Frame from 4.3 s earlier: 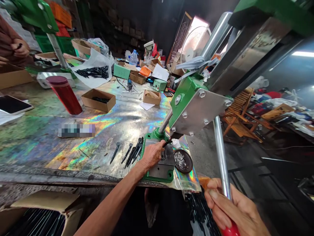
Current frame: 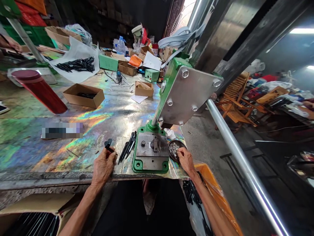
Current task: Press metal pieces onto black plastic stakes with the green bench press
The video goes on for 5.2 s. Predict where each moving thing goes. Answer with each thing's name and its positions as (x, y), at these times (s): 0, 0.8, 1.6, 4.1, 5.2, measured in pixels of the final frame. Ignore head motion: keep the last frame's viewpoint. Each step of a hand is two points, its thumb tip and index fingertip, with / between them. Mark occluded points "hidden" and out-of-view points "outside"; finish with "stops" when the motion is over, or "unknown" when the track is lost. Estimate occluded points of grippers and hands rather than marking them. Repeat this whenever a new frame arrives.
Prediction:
steel press lever with red grip: (244, 165) (244, 165) (244, 165) (213, 158) (201, 149)
black plastic stake: (109, 147) (144, 160) (142, 161) (157, 137) (158, 135)
left hand: (117, 152)/(115, 151) (149, 161)/(144, 158) (147, 164)/(145, 160) (153, 142)/(157, 139) (156, 142)/(158, 140)
right hand: (178, 151)/(177, 153) (159, 166)/(158, 165) (155, 169)/(156, 167) (199, 177)/(194, 174) (184, 164)/(186, 161)

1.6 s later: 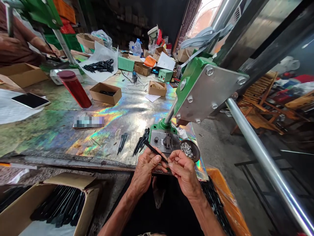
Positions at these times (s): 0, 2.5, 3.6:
steel press lever with red grip: (269, 165) (231, 156) (217, 148)
black plastic stake: (157, 153) (170, 134) (171, 132)
left hand: (163, 155)/(160, 152) (166, 139)/(170, 136) (169, 138)/(171, 137)
right hand: (169, 162)/(171, 161) (216, 172)/(209, 169) (199, 160)/(200, 158)

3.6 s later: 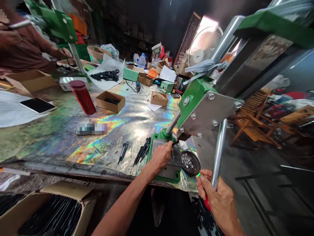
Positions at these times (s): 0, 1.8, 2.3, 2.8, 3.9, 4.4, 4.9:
steel press lever with red grip: (217, 163) hidden hidden (264, 186) stops
black plastic stake: (173, 144) (116, 149) (118, 153) stops
black plastic stake: hidden hidden (137, 158) (136, 153) (141, 152) (152, 159) (162, 162)
left hand: (170, 150)/(172, 148) (114, 157)/(115, 154) (135, 160)/(135, 158) (133, 161)/(133, 155) (147, 160)/(146, 158) (162, 163)/(157, 162) (170, 164)/(166, 163)

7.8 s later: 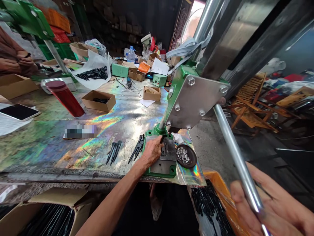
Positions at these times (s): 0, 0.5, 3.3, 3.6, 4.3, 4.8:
steel press lever with red grip: hidden (221, 161) hidden (259, 175) stops
black plastic stake: (162, 139) (166, 138) (108, 152) stops
left hand: (161, 144)/(164, 144) (162, 145)/(166, 141) (126, 156)/(127, 153) (129, 156)/(131, 155) stops

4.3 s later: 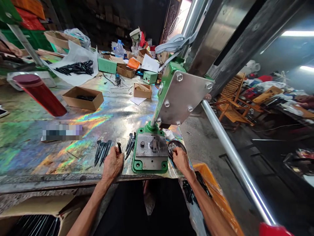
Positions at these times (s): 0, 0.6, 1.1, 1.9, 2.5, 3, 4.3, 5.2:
steel press lever with red grip: (238, 165) (238, 165) (238, 165) (238, 165) (238, 165) (238, 165) (238, 163) (214, 156)
black plastic stake: (119, 148) (117, 152) (116, 154) (145, 158) (142, 160) (142, 155) (149, 136) (157, 134)
left hand: (122, 153)/(120, 154) (121, 155)/(121, 155) (123, 156)/(122, 156) (153, 160)/(150, 160) (150, 162)/(147, 162) (149, 155)/(147, 154) (152, 140)/(152, 139) (153, 141)/(156, 140)
right hand: (175, 152)/(172, 152) (176, 151)/(174, 153) (176, 151)/(176, 152) (164, 162)/(165, 164) (157, 164)/(159, 168) (155, 160)/(155, 161) (237, 173)/(223, 159) (214, 178)/(205, 164)

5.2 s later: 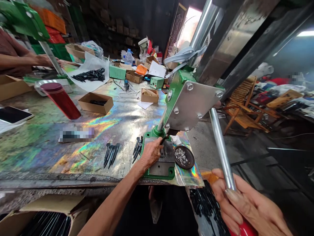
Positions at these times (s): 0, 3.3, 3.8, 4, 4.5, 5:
steel press lever with red grip: (226, 165) (252, 171) stops
black plastic stake: (164, 139) (121, 151) stops
black plastic stake: hidden (137, 143) (133, 144) (131, 147) (127, 151) (138, 154)
left hand: (160, 146)/(163, 145) (132, 148)/(134, 146) (132, 151)/(132, 150) (131, 153)/(132, 152) (133, 155)/(132, 155) (147, 154)/(144, 154)
right hand: (226, 189)/(215, 173) (251, 190)/(230, 195) (185, 160)/(182, 160) (183, 159)/(180, 159) (185, 157)/(184, 159) (184, 158)/(184, 159)

